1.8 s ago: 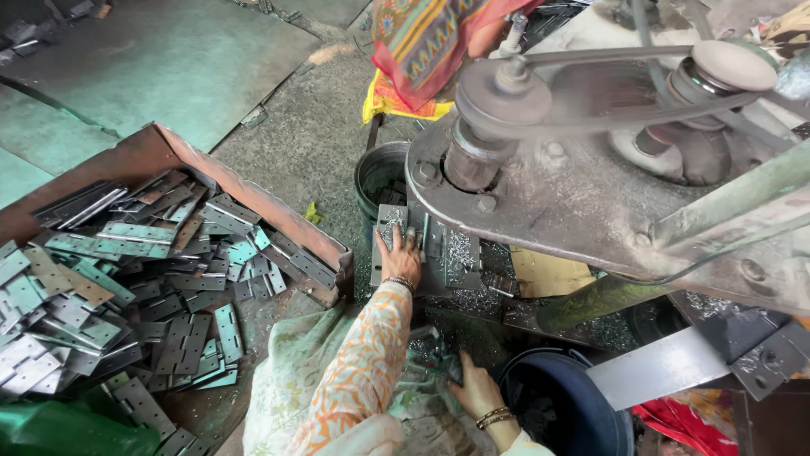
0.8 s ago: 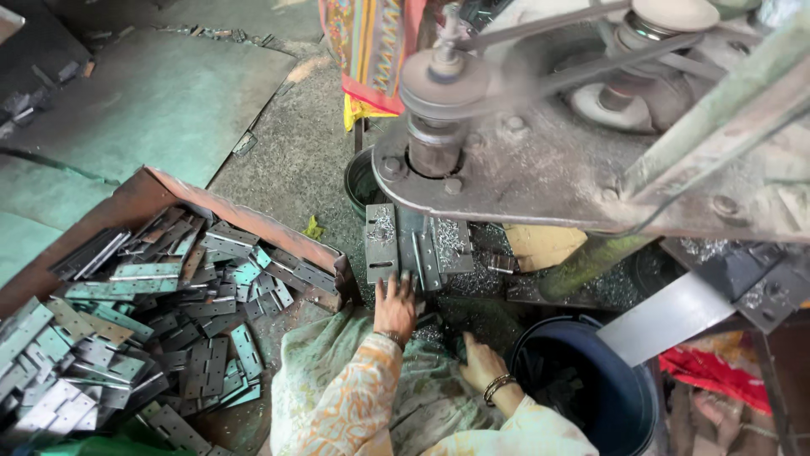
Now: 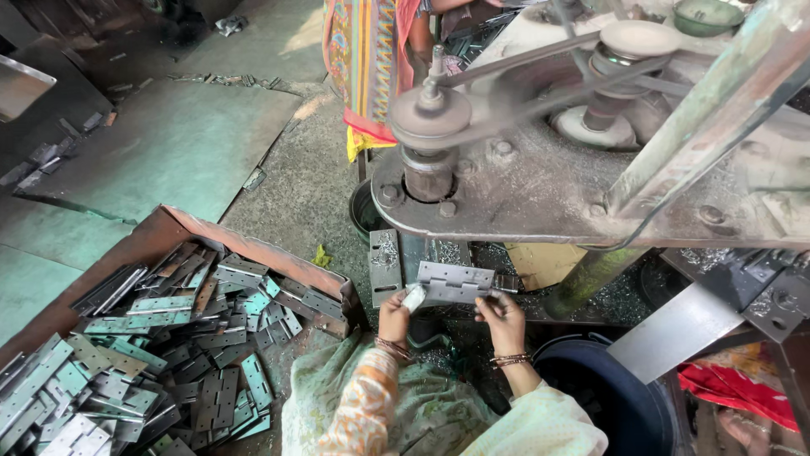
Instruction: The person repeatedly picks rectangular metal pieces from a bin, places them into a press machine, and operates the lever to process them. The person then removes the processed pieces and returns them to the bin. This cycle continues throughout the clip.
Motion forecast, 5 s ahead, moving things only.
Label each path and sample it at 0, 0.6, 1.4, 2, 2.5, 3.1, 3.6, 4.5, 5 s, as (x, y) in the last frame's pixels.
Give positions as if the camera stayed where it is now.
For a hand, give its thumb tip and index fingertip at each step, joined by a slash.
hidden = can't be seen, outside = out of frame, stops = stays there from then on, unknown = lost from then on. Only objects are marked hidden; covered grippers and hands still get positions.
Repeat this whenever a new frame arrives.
steel hinge plate: (454, 281) (420, 271) (413, 263) (411, 261) (415, 263) (415, 249) (426, 218) (416, 234) (416, 234)
dark steel hinge plate: (218, 399) (218, 399) (218, 399) (218, 399) (218, 399) (218, 399) (218, 399) (200, 392) (241, 325)
lever with green wrapped handle: (456, 364) (454, 365) (453, 366) (453, 369) (454, 363) (459, 361) (469, 352) (473, 352) (456, 354)
left hand: (414, 303)/(419, 284) (426, 310)/(412, 291) (407, 308)/(407, 287) (405, 292)/(406, 269) (403, 278)/(406, 258) (408, 259)/(407, 246) (415, 269)/(416, 258) (225, 388)/(210, 376) (257, 337)/(230, 324)
right hand: (478, 299)/(481, 293) (439, 321)/(439, 298) (462, 389)/(470, 355) (460, 390)/(468, 355) (465, 390)/(472, 355) (469, 386)/(474, 352) (475, 376)/(483, 339) (473, 367)/(476, 329) (464, 375)/(471, 343)

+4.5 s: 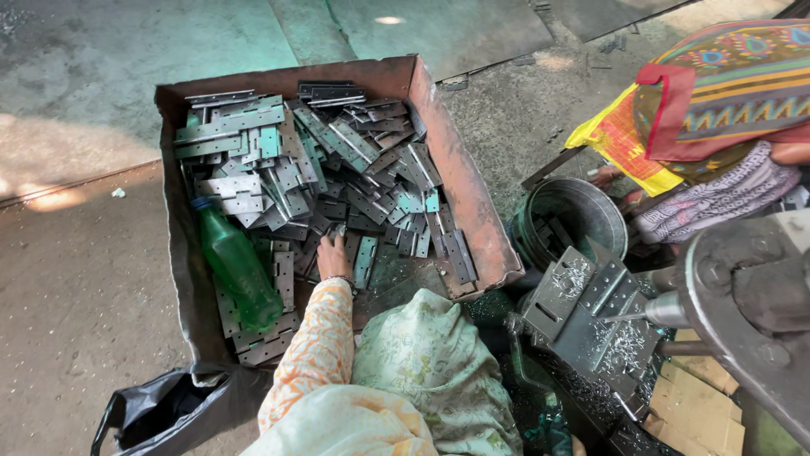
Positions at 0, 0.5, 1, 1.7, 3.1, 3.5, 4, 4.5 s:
dark steel hinge plate: (339, 251) (430, 244) (649, 376) (656, 359) (662, 330) (661, 334) (657, 323) (667, 349)
lever with green wrapped handle: (553, 428) (546, 423) (562, 434) (548, 431) (548, 431) (533, 436) (533, 435) (554, 436)
left hand: (340, 252)/(338, 233) (405, 246)/(393, 216) (568, 394)/(597, 362) (559, 347)/(565, 333) (590, 330)/(587, 312) (587, 327)/(585, 315) (588, 313)/(593, 299) (579, 342)/(583, 321)
right hand: (541, 440)/(569, 411) (537, 444)/(564, 425) outside/(581, 435) (540, 454)/(567, 429) (537, 451)/(565, 431) (522, 448)/(555, 429) (524, 441)/(555, 425) outside/(572, 435)

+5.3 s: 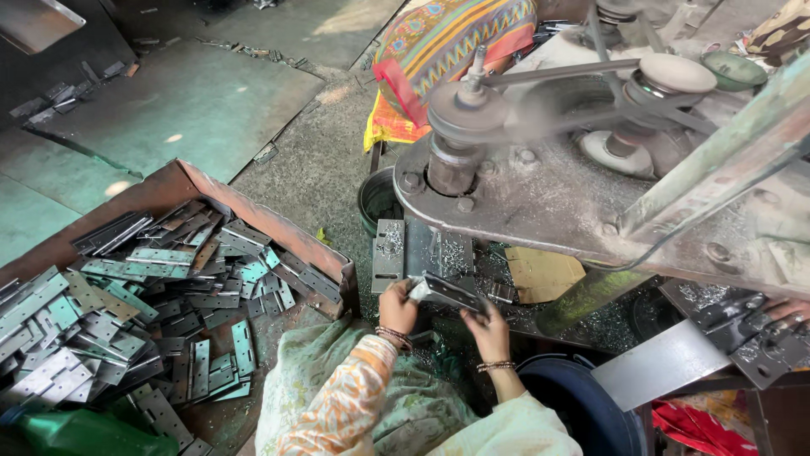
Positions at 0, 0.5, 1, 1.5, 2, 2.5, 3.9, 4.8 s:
dark steel hinge plate: (449, 291) (425, 273) (423, 261) (420, 255) (423, 249) (422, 239) stops
left hand: (420, 292)/(419, 279) (419, 307)/(414, 279) (415, 299)/(416, 280) (414, 285)/(411, 275) (417, 279)/(415, 269) (421, 269)/(418, 259) (255, 359)/(245, 347) (257, 346)/(236, 333)
right hand: (465, 315)/(474, 300) (437, 315)/(431, 291) (451, 389)/(463, 355) (455, 386)/(465, 355) (455, 383)/(468, 350) (445, 386)/(459, 354) (461, 377)/(471, 343) (460, 378)/(471, 344)

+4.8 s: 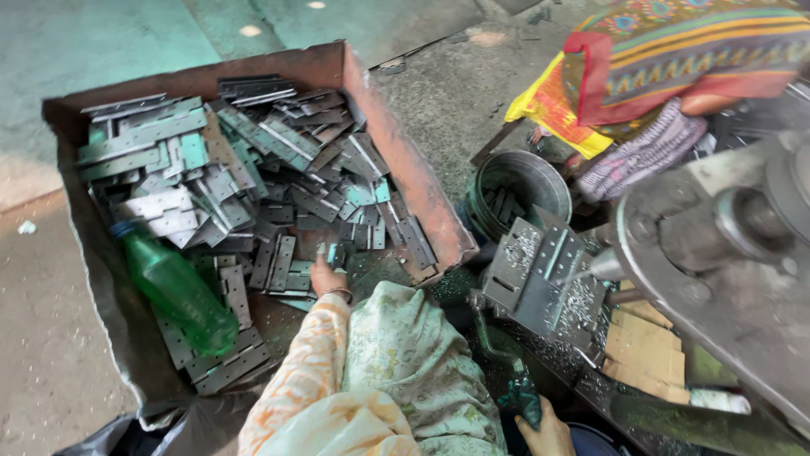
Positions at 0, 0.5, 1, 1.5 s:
shiny greenish hinge plate: (334, 255) (499, 289) (531, 300) (543, 299)
left hand: (336, 270)/(323, 248) (508, 302)/(500, 273) (532, 353)/(552, 328) (523, 330)/(527, 310)

